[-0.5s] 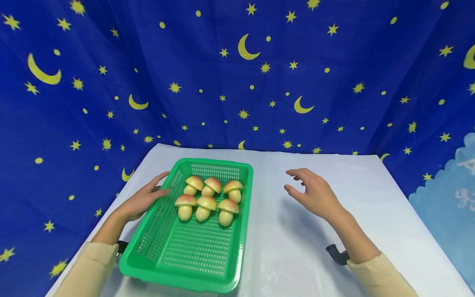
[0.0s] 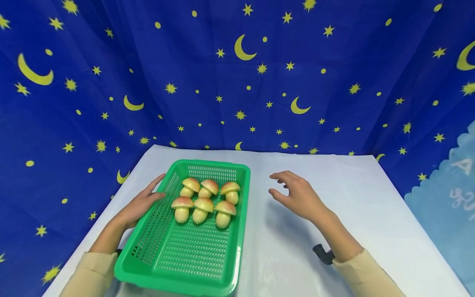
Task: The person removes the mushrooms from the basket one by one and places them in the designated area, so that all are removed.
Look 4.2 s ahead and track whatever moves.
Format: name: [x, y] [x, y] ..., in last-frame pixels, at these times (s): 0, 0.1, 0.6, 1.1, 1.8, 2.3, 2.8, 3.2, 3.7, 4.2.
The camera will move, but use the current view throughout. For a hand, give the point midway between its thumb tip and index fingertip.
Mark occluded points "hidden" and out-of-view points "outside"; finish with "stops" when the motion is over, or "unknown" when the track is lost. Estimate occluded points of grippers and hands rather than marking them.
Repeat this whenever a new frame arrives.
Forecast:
right hand: [268, 185] [265, 184] [252, 184] [241, 185] [233, 189] [231, 192] [232, 193] [231, 192] [227, 195] [219, 202]

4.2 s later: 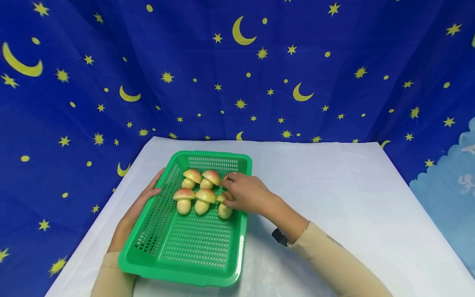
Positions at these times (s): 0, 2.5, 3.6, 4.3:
yellow toy mushroom with reddish cap: [226, 205] [224, 198] [230, 188] [234, 183]
right hand: [220, 195] [220, 193] [226, 185] [232, 179]

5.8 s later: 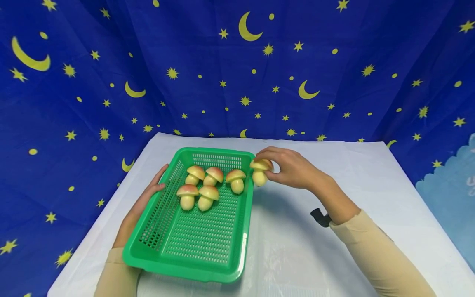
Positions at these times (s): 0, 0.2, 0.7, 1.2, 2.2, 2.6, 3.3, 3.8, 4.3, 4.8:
yellow toy mushroom with reddish cap: [260, 172] [264, 171] [270, 175] [276, 179] [279, 185] stops
right hand: [258, 168] [261, 168] [267, 172] [273, 176] [276, 182] [277, 183] [275, 180] [271, 170] [266, 165] [263, 162]

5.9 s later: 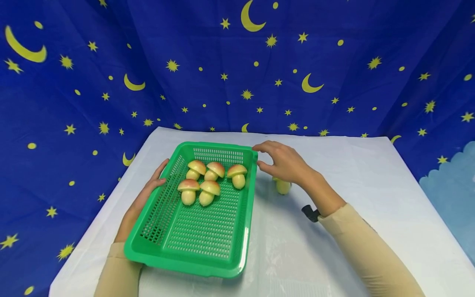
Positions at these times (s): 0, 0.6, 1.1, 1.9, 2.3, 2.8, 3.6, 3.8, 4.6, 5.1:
right hand: [253, 156] [243, 157] [237, 160] [231, 164] [231, 167] [230, 168] stops

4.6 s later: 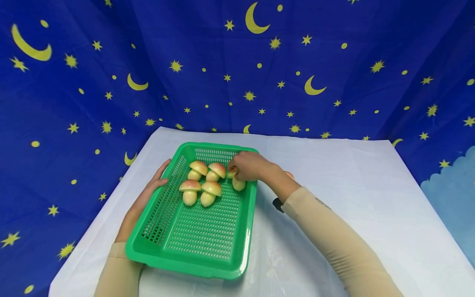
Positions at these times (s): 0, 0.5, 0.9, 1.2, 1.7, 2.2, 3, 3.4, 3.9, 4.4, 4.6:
yellow toy mushroom with reddish cap: [237, 178] [237, 176] [237, 175] [236, 172] [239, 167] [242, 164] [248, 163] [253, 163] [258, 164] [262, 165] [264, 166]
right hand: [231, 174] [232, 172] [232, 170] [231, 168] [234, 162] [237, 160] [245, 158] [250, 158] [256, 159] [260, 160] [262, 160]

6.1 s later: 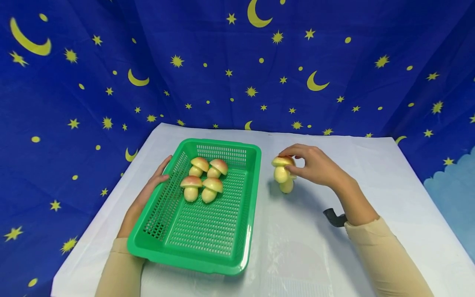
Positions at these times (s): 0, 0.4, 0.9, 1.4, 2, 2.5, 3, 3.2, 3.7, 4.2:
yellow toy mushroom with reddish cap: [283, 168] [287, 169] [295, 169] [299, 172] [304, 175] [308, 178] [308, 182] stops
right hand: [281, 163] [285, 165] [293, 164] [298, 166] [303, 170] [306, 173] [306, 175] stops

